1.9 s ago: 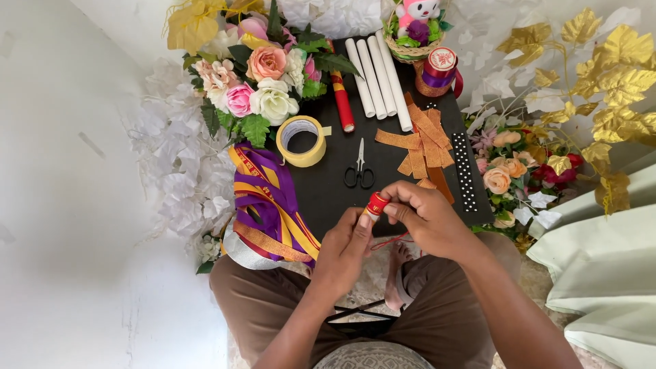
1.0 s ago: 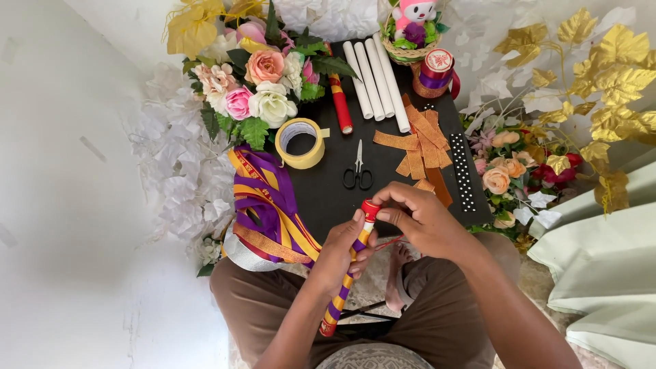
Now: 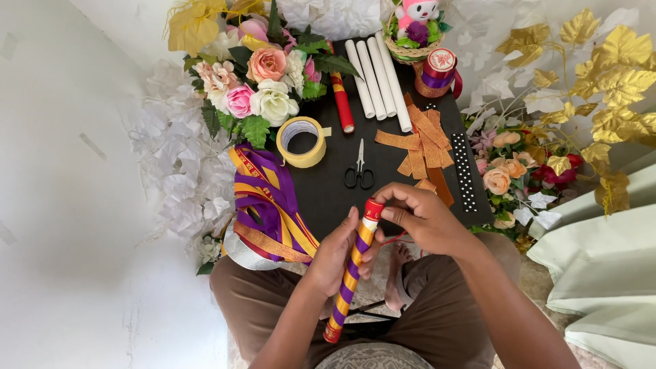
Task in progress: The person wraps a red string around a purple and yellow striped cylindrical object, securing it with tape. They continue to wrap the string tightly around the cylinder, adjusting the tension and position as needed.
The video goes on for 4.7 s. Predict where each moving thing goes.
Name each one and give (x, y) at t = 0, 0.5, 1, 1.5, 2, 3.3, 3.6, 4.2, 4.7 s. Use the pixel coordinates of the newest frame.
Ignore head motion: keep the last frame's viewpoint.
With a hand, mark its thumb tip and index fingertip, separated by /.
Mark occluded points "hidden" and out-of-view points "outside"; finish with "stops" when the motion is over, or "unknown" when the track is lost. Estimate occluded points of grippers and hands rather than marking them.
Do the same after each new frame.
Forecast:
purple and yellow striped tube: (353, 272) (364, 205) (352, 222) (339, 265) (359, 244) (297, 266) (294, 265) stops
red string: (392, 239) (382, 244) (369, 208) (367, 209) (386, 240) (386, 218) (387, 210) (375, 204) (375, 208)
left hand: (351, 206)/(383, 239) (360, 209)/(364, 239) (349, 202)/(360, 236) (346, 201)/(362, 241) (361, 219)/(369, 257) (382, 233)/(362, 233) (373, 220)/(354, 223) (364, 217)/(348, 214) (364, 213)/(351, 215)
right hand: (381, 206)/(370, 209) (371, 207)/(365, 202) (376, 205)/(372, 207) (371, 206)/(367, 211) (377, 210)/(373, 218) (396, 213)/(401, 216) (386, 214)/(388, 214) (384, 206)/(380, 212) (381, 212)/(380, 216)

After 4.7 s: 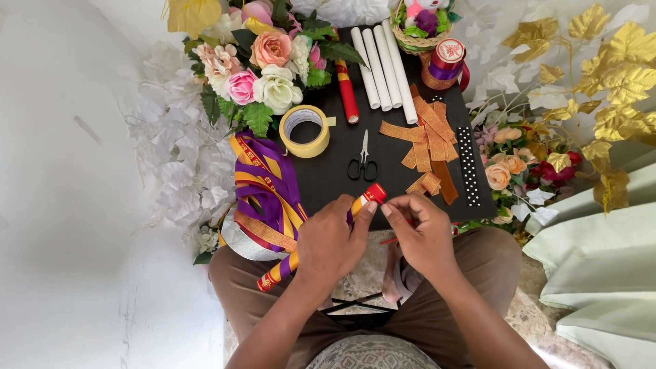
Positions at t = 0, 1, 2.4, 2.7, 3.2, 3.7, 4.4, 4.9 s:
purple and yellow striped tube: (294, 260) (360, 226) (319, 254) (312, 251) (286, 246) (284, 244) (280, 246) (279, 248)
red string: (380, 201) (381, 207) (401, 249) (397, 240) (385, 218) (373, 195) (388, 204) (374, 193)
left hand: (370, 206)/(355, 208) (367, 205)/(369, 233) (389, 257)/(371, 264) (385, 251)/(367, 251) (374, 230)/(356, 226) (369, 211)/(346, 213) (360, 200)/(342, 200) (360, 202)/(341, 200)
right hand: (386, 205)/(385, 209) (385, 210)/(383, 218) (400, 229)/(402, 237) (408, 217)/(401, 226) (398, 199)/(394, 204) (396, 194)/(395, 206) (380, 201)/(378, 200) (385, 195)/(374, 203)

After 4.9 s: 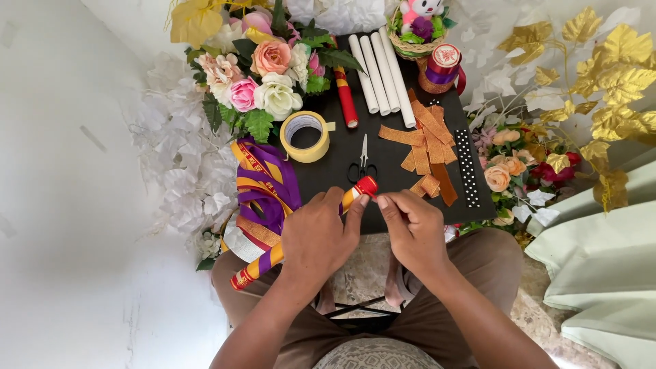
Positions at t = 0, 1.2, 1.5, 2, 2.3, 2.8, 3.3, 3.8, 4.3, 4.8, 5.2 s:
purple and yellow striped tube: (281, 251) (364, 204) (365, 206) (348, 233) (371, 226) (319, 252) (292, 251) (288, 249) (289, 248) (297, 253) (289, 249)
red string: (373, 195) (374, 204) (375, 204) (378, 210) (387, 220) (401, 237) (398, 229) (383, 211) (392, 216) (389, 206) (387, 207)
left hand: (360, 204)/(341, 203) (363, 202)/(360, 232) (360, 203)/(360, 231) (359, 208)/(355, 237) (375, 222)/(364, 249) (392, 245)/(370, 260) (381, 240)/(365, 238) (373, 225)/(357, 226) (373, 218)/(358, 216) (383, 228)/(367, 226) (372, 219)/(358, 217)
right hand: (384, 196)/(373, 205) (378, 207)/(371, 214) (378, 208)/(372, 214) (379, 210)/(379, 224) (384, 213)/(387, 225) (389, 221)/(399, 229) (388, 214)/(404, 218) (396, 209)/(406, 220) (397, 222)/(401, 225) (395, 196)/(402, 197) (394, 211)/(400, 214)

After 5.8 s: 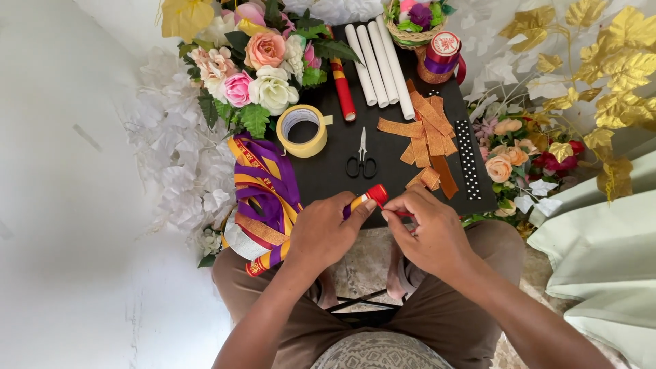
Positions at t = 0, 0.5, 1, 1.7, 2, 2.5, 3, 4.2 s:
purple and yellow striped tube: (289, 248) (353, 210) (323, 240) (322, 248) (357, 221) (349, 242) (346, 249) (299, 256)
red string: (390, 210) (391, 213) (373, 221) (359, 235) (369, 225) (372, 214) (373, 215) (404, 230)
left hand: (369, 201)/(358, 214) (368, 203)/(364, 227) (328, 201)/(343, 235) (313, 211)/(335, 242) (351, 214)/(361, 238) (357, 208)/(367, 239) (357, 210)/(368, 242) (389, 240)/(373, 242)
right hand: (386, 214)/(389, 213) (382, 214)/(385, 212) (405, 233)/(400, 230) (393, 251)/(376, 228) (378, 234)/(372, 229) (380, 221)/(377, 227) (382, 220)/(381, 229) (396, 217)/(413, 220)

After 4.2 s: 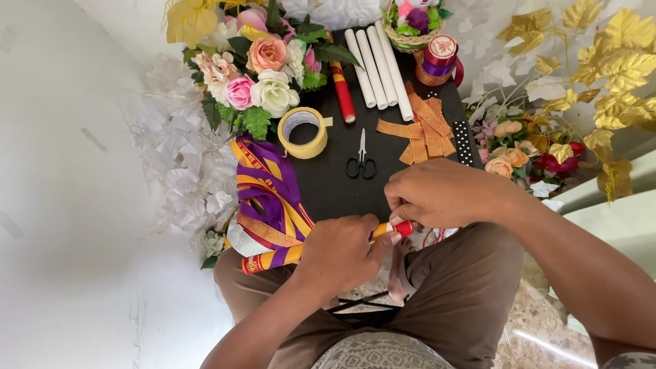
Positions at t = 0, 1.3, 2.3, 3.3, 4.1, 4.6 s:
purple and yellow striped tube: (300, 253) (359, 204) (376, 216) (298, 243) stops
red string: (404, 227) (387, 197) (398, 209) (392, 194) (378, 188) (380, 180)
left hand: (389, 237)/(373, 239) (374, 201)/(364, 213) (377, 219)/(373, 239) (380, 221)/(371, 232) (367, 200)/(366, 191) (367, 193)/(363, 185)
right hand: (395, 214)/(412, 217) (384, 205)/(386, 203) (390, 205)/(390, 213) (392, 202)/(386, 205) (392, 194)/(388, 204) (391, 191)/(379, 194)

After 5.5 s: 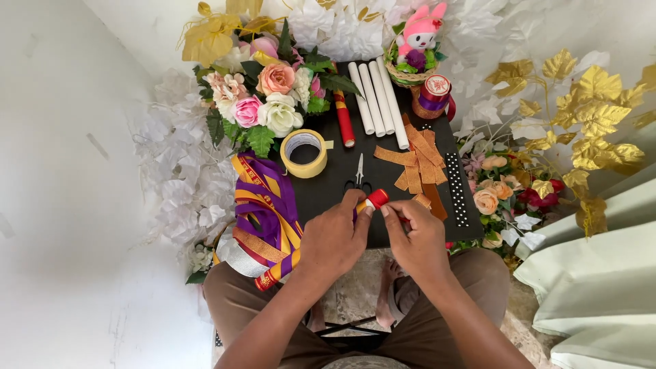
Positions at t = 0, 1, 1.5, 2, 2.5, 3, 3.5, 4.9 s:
purple and yellow striped tube: (295, 258) (352, 209) (365, 214) (369, 229) (298, 254) (293, 250) (292, 252) (359, 210)
red string: (380, 202) (373, 201) (381, 208) (412, 238) (419, 237) (389, 219) (379, 203) (374, 206)
left hand: (367, 210)/(364, 201) (360, 202)/(361, 202) (362, 210)/(370, 217) (374, 228)/(380, 227) (378, 232)/(379, 222) (375, 224)/(371, 216) (366, 212)/(366, 202) (362, 208)/(365, 215)
right hand: (388, 207)/(381, 209) (373, 210)/(375, 211) (375, 215)/(378, 216) (384, 211)/(385, 218) (388, 206)/(393, 214) (391, 204)/(389, 217) (390, 209)/(389, 217) (378, 217)/(375, 218)

